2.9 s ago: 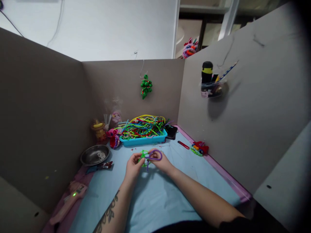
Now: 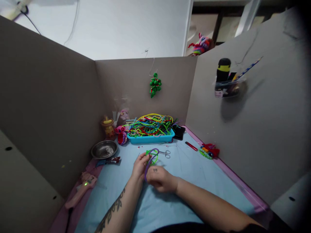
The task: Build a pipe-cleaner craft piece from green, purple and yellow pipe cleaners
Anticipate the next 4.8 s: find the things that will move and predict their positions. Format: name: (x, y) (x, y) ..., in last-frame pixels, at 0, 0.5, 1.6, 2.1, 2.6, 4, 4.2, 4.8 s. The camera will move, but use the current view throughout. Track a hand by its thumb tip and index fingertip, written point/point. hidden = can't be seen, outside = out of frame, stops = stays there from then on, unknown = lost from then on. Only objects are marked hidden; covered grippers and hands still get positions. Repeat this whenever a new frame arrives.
purple pipe cleaner: (149, 162) (156, 158) (158, 155) (162, 164) (156, 156) (157, 164) (136, 161) (150, 151)
left hand: (150, 156)/(146, 154) (151, 156)/(149, 153) (153, 158)/(151, 155) (154, 159)/(152, 156) (151, 157)/(149, 154) (148, 155)/(144, 154) (149, 155)/(146, 154) (155, 160)/(150, 157)
right hand: (151, 183)/(148, 186) (161, 154)/(156, 151) (157, 158)/(155, 157) (158, 157)/(155, 158) (159, 161)/(155, 156) (163, 166)/(156, 162) (159, 158)/(154, 152) (157, 157)/(156, 158)

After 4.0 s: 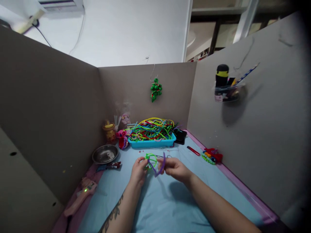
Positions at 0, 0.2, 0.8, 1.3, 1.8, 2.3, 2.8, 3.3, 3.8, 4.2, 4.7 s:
purple pipe cleaner: (158, 169) (137, 166) (151, 155) (151, 153) (153, 152) (157, 153) (150, 163) (149, 160) (151, 155) (156, 151) (163, 157)
left hand: (149, 159)/(145, 159) (150, 160)/(147, 159) (156, 165)/(151, 162) (153, 163)/(150, 158) (156, 165)/(153, 161) (156, 165)/(153, 161) (156, 166)/(154, 163) (155, 168)/(156, 161) (155, 164)/(153, 156) (156, 166)/(155, 160) (156, 164)/(154, 159)
right hand: (164, 171)/(157, 167) (160, 162)/(155, 157) (158, 162)/(157, 163) (160, 162)/(158, 162) (159, 162)/(158, 159) (160, 162)/(161, 165) (159, 165)/(158, 167) (159, 165)/(159, 167) (158, 162)/(157, 164) (159, 159)/(161, 162) (168, 152)/(170, 150)

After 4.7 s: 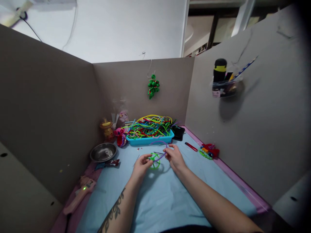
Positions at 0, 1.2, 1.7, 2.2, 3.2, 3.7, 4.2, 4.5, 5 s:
green pipe-cleaner frame: (155, 161) (147, 156) (150, 157) (151, 158) (150, 159) (146, 157) (151, 158) (152, 160) (153, 160)
purple pipe cleaner: (161, 154) (154, 146) (157, 164) (157, 166) (148, 152) (141, 174) (158, 162) (162, 172) (165, 171)
left hand: (154, 161)/(152, 156) (143, 155)/(141, 151) (147, 158)/(147, 153) (149, 159)/(148, 155) (146, 156)/(145, 153) (143, 155)/(140, 152) (146, 156)/(145, 153) (149, 158)/(149, 154) (151, 159)/(151, 156)
right hand: (166, 149)/(168, 146) (165, 137)/(161, 137) (160, 153)/(157, 151) (154, 162)/(150, 160) (155, 162)/(150, 161) (152, 192)/(141, 193) (164, 152)/(163, 147) (155, 160)/(151, 159) (155, 159)/(154, 160)

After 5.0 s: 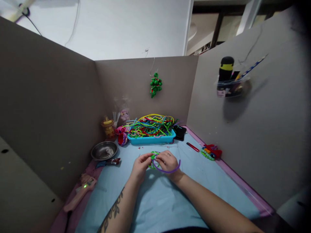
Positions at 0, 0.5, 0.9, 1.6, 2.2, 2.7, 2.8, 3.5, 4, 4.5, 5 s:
purple pipe cleaner: (167, 171) (164, 155) (164, 155) (165, 164) (168, 164) (165, 153) (165, 152) (158, 151) (163, 141) (157, 141) (152, 143)
left hand: (152, 159)/(153, 155) (153, 160)/(153, 156) (153, 159)/(152, 155) (152, 157)/(150, 153) (151, 157)/(151, 152) (153, 158)/(152, 154) (153, 158)/(152, 154) (153, 158)/(152, 154) (157, 160)/(155, 157) (153, 158)/(151, 149) (152, 157)/(149, 149)
right hand: (157, 159)/(156, 160) (158, 159)/(157, 159) (157, 161)/(153, 158) (153, 167)/(149, 166) (157, 160)/(155, 158) (159, 160)/(155, 159) (159, 160)/(155, 159) (159, 159)/(156, 159) (160, 155)/(161, 157) (157, 158)/(158, 160) (159, 156)/(158, 155)

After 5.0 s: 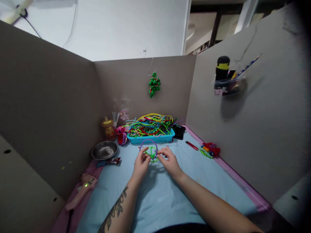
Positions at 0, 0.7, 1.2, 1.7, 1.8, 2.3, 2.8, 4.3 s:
green pipe-cleaner frame: (152, 154) (152, 155) (152, 155) (153, 156) (153, 157) (156, 159) (153, 160) (152, 156)
purple pipe cleaner: (151, 142) (157, 142) (160, 142) (159, 143) (158, 142) (160, 152) (161, 153) (156, 150)
left hand: (151, 156)/(148, 148) (149, 157)/(147, 148) (154, 158)/(153, 152) (154, 158)/(152, 151) (153, 158)/(152, 152) (154, 160)/(152, 150) (151, 157)/(150, 152) (150, 155)/(148, 150)
right hand: (158, 155)/(157, 154) (156, 158)/(156, 158) (156, 156)/(156, 155) (156, 157)/(156, 158) (155, 157)/(156, 160) (163, 152)/(160, 149) (169, 148)/(165, 147) (157, 156)/(158, 155)

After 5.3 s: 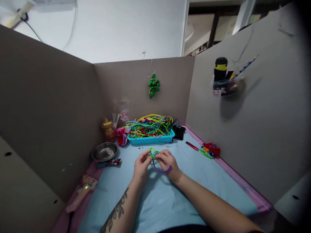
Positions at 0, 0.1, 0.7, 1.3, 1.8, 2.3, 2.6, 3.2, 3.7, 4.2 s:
purple pipe cleaner: (161, 170) (163, 169) (165, 162) (161, 155) (159, 157) (151, 148) (152, 150) (153, 150) (153, 149) (154, 152)
right hand: (158, 158)/(154, 158) (157, 157)/(155, 158) (157, 157)/(155, 157) (156, 158)/(155, 157) (153, 164)/(152, 165) (156, 160)/(154, 151) (155, 159)/(155, 161) (156, 157)/(157, 159) (157, 156)/(157, 154) (156, 156)/(158, 160)

